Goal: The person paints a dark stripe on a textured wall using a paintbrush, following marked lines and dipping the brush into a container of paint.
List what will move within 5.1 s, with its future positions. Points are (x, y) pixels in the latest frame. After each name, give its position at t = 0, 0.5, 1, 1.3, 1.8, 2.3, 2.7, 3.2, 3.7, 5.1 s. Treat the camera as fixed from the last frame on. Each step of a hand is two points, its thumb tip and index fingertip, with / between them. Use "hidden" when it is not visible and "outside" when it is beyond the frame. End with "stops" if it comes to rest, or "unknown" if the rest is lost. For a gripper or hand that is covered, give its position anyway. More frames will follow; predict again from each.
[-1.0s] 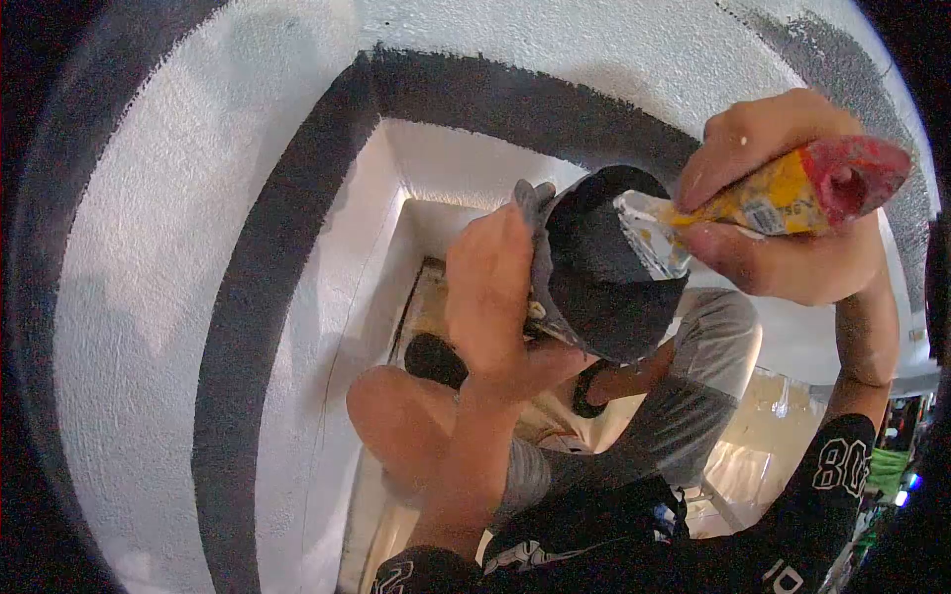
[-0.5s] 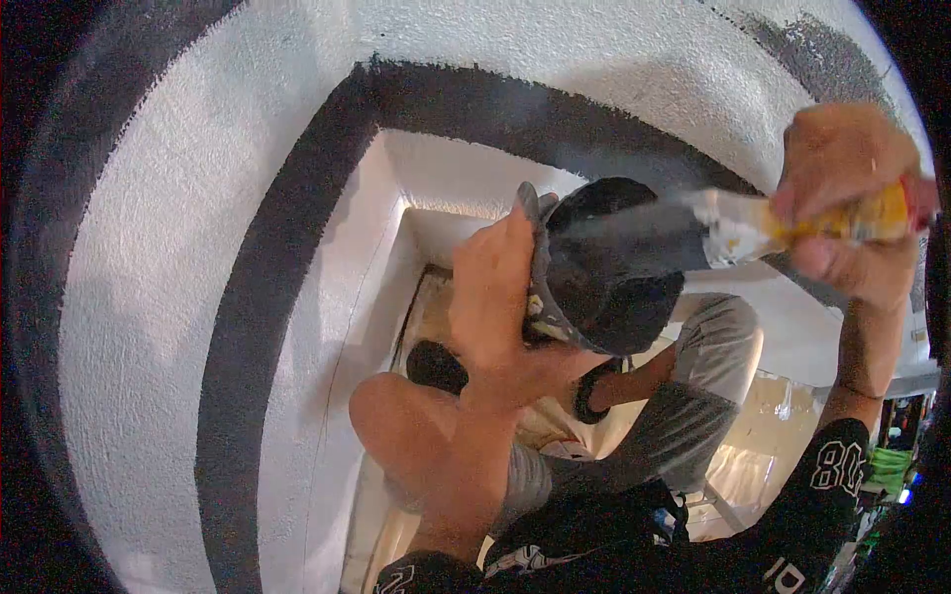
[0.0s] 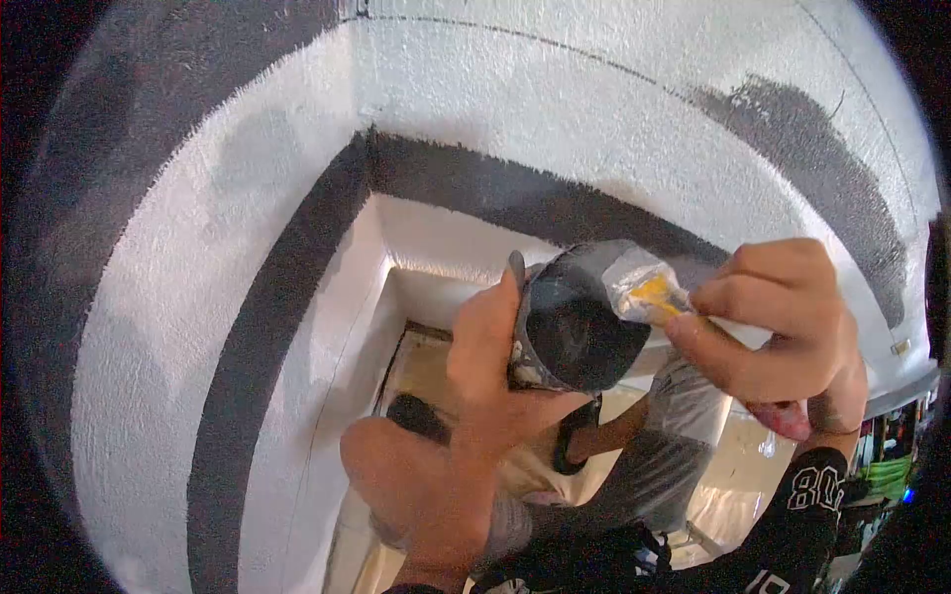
paintbrush with yellow and red handle: (666, 298) (758, 338) (809, 297) (743, 262) outside outside outside outside outside outside
small black paint container: (580, 318) (579, 311) (550, 311) (537, 321) (519, 277) (501, 280) (489, 289) (494, 291) (493, 289) (438, 308)
left hand: (596, 374)/(507, 269) (599, 368)/(508, 253) (590, 359)/(465, 244) (580, 366)/(448, 257) (562, 323)/(434, 231) (538, 325)/(408, 238) (534, 330)/(403, 246) (527, 334)/(397, 246) (530, 332)/(401, 250) (493, 349)/(345, 273)
right hand: (702, 341)/(696, 335) (767, 385)/(778, 348) (847, 353)/(851, 264) (794, 315)/(788, 228) outside outside outside outside outside outside

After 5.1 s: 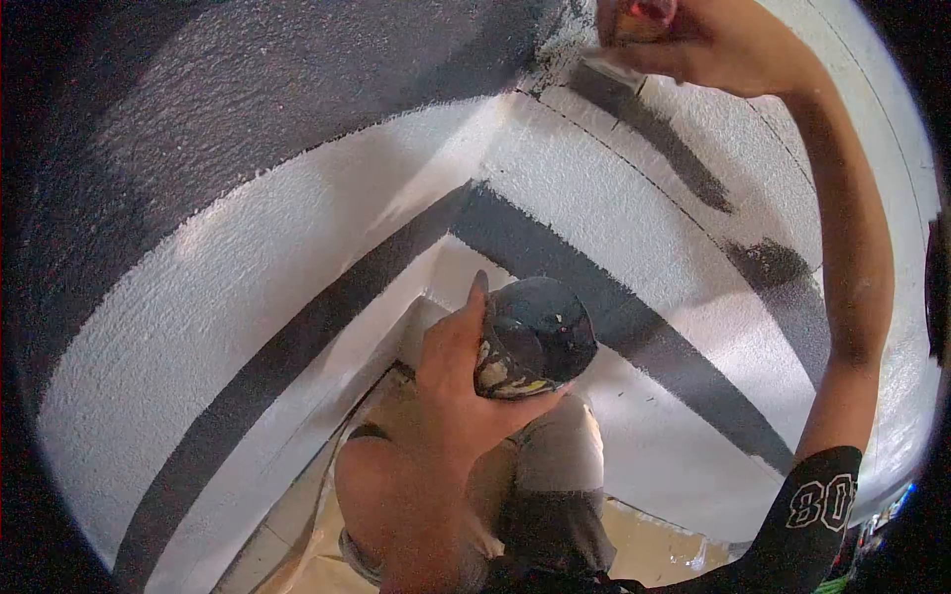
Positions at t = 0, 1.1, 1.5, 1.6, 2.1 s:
paintbrush with yellow and red handle: (621, 42) (598, 36) (694, 97) (668, 83) (746, 136)
right hand: (639, 66)/(652, 61) (601, 48)/(617, 50) (686, 136)/(673, 108) (672, 114)/(671, 98) (736, 159)/(747, 158)

